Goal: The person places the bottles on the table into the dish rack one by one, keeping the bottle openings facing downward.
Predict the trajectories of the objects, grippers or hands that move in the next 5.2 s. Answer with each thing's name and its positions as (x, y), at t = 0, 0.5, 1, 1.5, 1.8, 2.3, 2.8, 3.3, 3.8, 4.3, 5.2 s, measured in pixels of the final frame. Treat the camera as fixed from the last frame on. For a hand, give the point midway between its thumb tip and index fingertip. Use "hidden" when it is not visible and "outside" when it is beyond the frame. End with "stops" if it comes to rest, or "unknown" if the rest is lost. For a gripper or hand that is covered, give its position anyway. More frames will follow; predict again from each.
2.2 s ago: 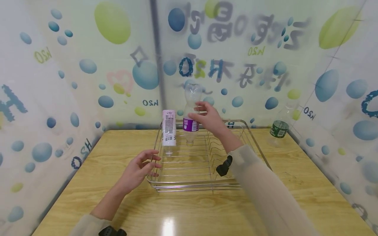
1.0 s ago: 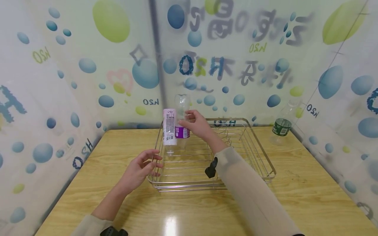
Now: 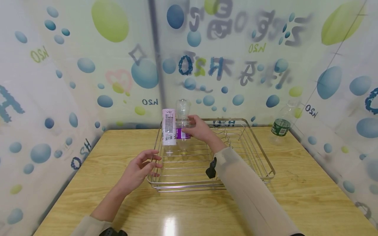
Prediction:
right hand: (182, 123) (182, 125) (182, 125) (183, 123) (186, 110) (202, 99) (241, 108) (275, 117) (290, 123) (291, 121) (282, 118)

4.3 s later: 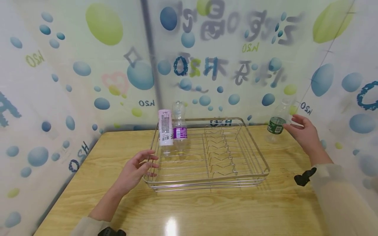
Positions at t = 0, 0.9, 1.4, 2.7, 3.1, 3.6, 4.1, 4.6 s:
clear plastic bottle with green label: (277, 123) (278, 122) (276, 116) (226, 130) (218, 142) (214, 148) (208, 145) (207, 143)
left hand: (151, 157) (151, 157) (151, 157) (171, 142) (191, 141) (194, 148) (179, 147) (180, 147)
right hand: (286, 118) (278, 116) (276, 109) (223, 130) (212, 142) (208, 149) (221, 141) (223, 139)

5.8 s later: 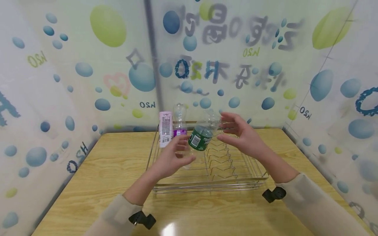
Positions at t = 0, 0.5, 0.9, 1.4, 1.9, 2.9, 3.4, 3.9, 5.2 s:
clear plastic bottle with green label: (200, 139) (200, 135) (199, 135) (200, 134) (206, 131) (204, 117) (194, 106) (193, 107) (194, 121)
left hand: (190, 147) (192, 142) (193, 143) (189, 142) (160, 142) (151, 161) stops
right hand: (216, 125) (205, 133) (200, 133) (200, 133) (206, 129) (204, 114) (194, 103) (192, 103) (193, 119)

